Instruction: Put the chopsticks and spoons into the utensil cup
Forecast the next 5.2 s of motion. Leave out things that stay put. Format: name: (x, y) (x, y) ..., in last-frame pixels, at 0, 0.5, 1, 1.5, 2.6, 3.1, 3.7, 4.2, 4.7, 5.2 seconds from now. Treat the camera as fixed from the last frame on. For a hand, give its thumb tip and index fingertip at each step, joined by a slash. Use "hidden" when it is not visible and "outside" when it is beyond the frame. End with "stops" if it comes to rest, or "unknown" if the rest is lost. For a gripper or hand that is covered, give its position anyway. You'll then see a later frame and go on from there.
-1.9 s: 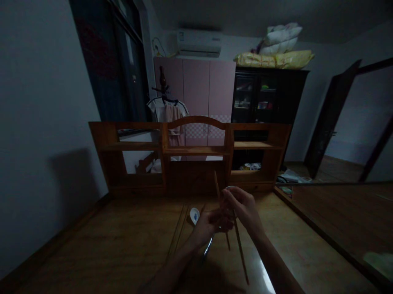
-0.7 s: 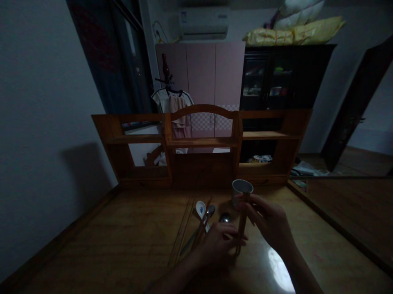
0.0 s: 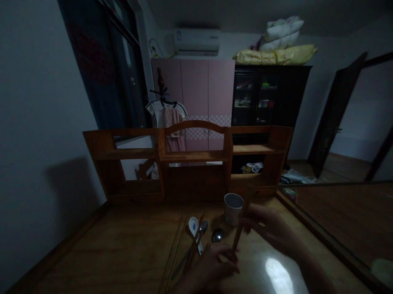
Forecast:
brown wooden chopstick pair: (241, 223) (235, 182) (231, 192) stops
light bamboo chopstick pair: (175, 249) (175, 249) (175, 249) (175, 249) (171, 247) (173, 223) (201, 223) (208, 222) (214, 217) (214, 220)
left hand: (238, 270)/(239, 258) (236, 267)/(239, 270) (235, 265)/(238, 269) (236, 265)/(238, 268) (178, 234)/(176, 236) (177, 219)/(178, 214) (199, 230)/(206, 216) (203, 236)/(212, 221) (203, 228)/(209, 223) (203, 235)/(210, 228)
right hand: (244, 219)/(243, 220) (233, 178)/(237, 182) (231, 192)/(237, 195) (229, 191)/(233, 194) (221, 227)/(217, 227) unknown

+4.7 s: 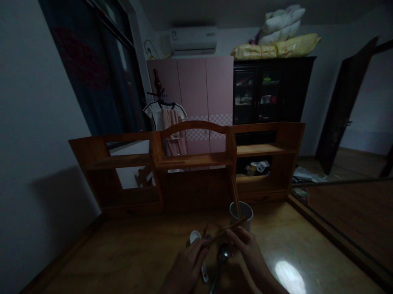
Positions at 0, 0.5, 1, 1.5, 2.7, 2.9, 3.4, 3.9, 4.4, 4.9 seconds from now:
light bamboo chopstick pair: (218, 237) (219, 242) (201, 244) (214, 251) (220, 248) stops
left hand: (206, 249)/(213, 241) (207, 258)/(214, 247) (192, 236)/(194, 239) (210, 258)/(213, 259) (217, 270)/(221, 272) (218, 272)/(223, 270) (220, 274)/(228, 273) (220, 274)/(227, 271) (220, 274)/(228, 268) (221, 273)/(227, 274)
right hand: (229, 232)/(226, 233) (225, 242)/(219, 239) (229, 241)/(224, 235) (232, 241)/(227, 234) (222, 257)/(219, 253) (222, 258)/(221, 260) (223, 259)/(219, 258) (224, 260)/(218, 254) (221, 260)/(220, 263) (221, 260)/(221, 264)

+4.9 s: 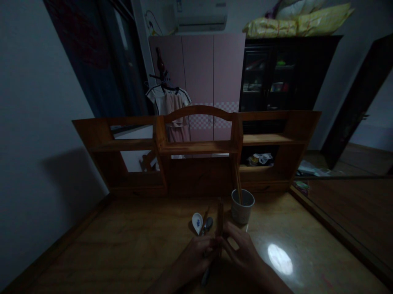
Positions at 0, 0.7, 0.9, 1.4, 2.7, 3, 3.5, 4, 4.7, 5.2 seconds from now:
light bamboo chopstick pair: (220, 229) (237, 211) (272, 172) (257, 186) (254, 188) (253, 188) (248, 184) stops
left hand: (221, 250)/(226, 252) (196, 229)/(207, 236) (194, 227)/(205, 237) (195, 227)/(206, 242) (199, 225)/(207, 242) stops
right hand: (221, 239)/(222, 243) (235, 219)/(235, 224) (267, 177)/(266, 182) (252, 187)/(255, 193) (246, 187)/(246, 178) (242, 184)/(245, 175) (239, 182)/(242, 181) (244, 182)/(244, 181) (246, 181)/(249, 184) (244, 184)/(244, 186)

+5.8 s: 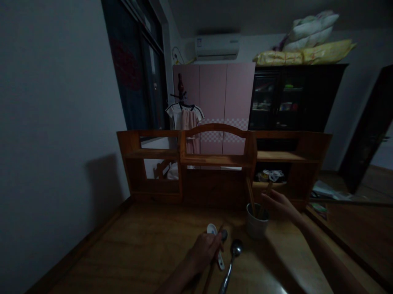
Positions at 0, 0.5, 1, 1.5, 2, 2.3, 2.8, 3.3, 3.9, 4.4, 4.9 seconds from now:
dark red-brown chopstick pair: (213, 254) (213, 254) (213, 254) (213, 254) (214, 251) (215, 248) (212, 250) (213, 250) (213, 250) (228, 250) (229, 252)
left hand: (219, 233)/(225, 252) (219, 233)/(224, 252) (219, 233)/(225, 253) (220, 232)/(221, 245) (222, 238)/(219, 240) (220, 239)/(217, 239) (217, 234)/(215, 239) (217, 232)/(216, 234) (218, 232)/(218, 231) (220, 238)/(219, 230) (226, 237)/(226, 235)
right hand: (264, 196)/(261, 195) (258, 193)/(257, 195) (257, 197)/(254, 201) (268, 191)/(267, 189) (238, 247)/(233, 238) (235, 249)/(233, 248) (235, 256)/(233, 260) (220, 293)/(213, 287) (221, 290)/(219, 288) (245, 249)/(238, 240) (241, 251)/(232, 241)

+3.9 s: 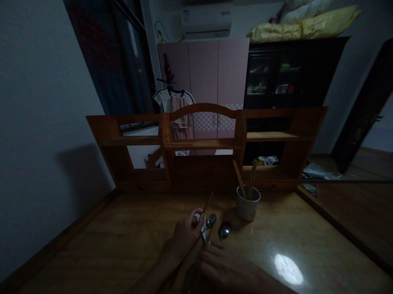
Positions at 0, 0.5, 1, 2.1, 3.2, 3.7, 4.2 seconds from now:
dark red-brown chopstick pair: (198, 234) (212, 233) (213, 234) (221, 238) (216, 231) (216, 227) (218, 227)
left hand: (204, 215)/(204, 215) (203, 221)/(204, 213) (210, 220)/(211, 218) (212, 224)/(215, 221) (220, 250)/(223, 240) (221, 243)/(223, 232) (222, 244)/(227, 235)
right hand: (203, 272)/(201, 270) (230, 231)/(221, 222) (226, 233)/(215, 224) (221, 233)/(212, 218) (217, 259)/(219, 259) (216, 255)/(213, 254) (217, 252)/(217, 257)

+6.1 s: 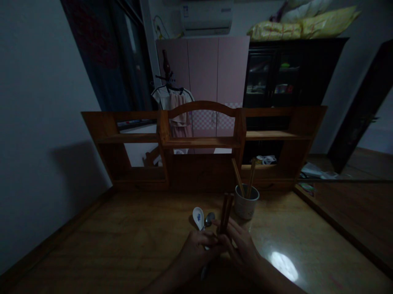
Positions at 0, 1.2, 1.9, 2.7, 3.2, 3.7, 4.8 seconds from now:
left hand: (226, 247)/(226, 252) (226, 246)/(228, 249) (227, 248)/(227, 249) (225, 252)/(227, 252) (225, 258)/(224, 258) (226, 257)/(225, 261) (220, 254)/(218, 257)
right hand: (222, 237)/(213, 228) (222, 237)/(221, 237) stops

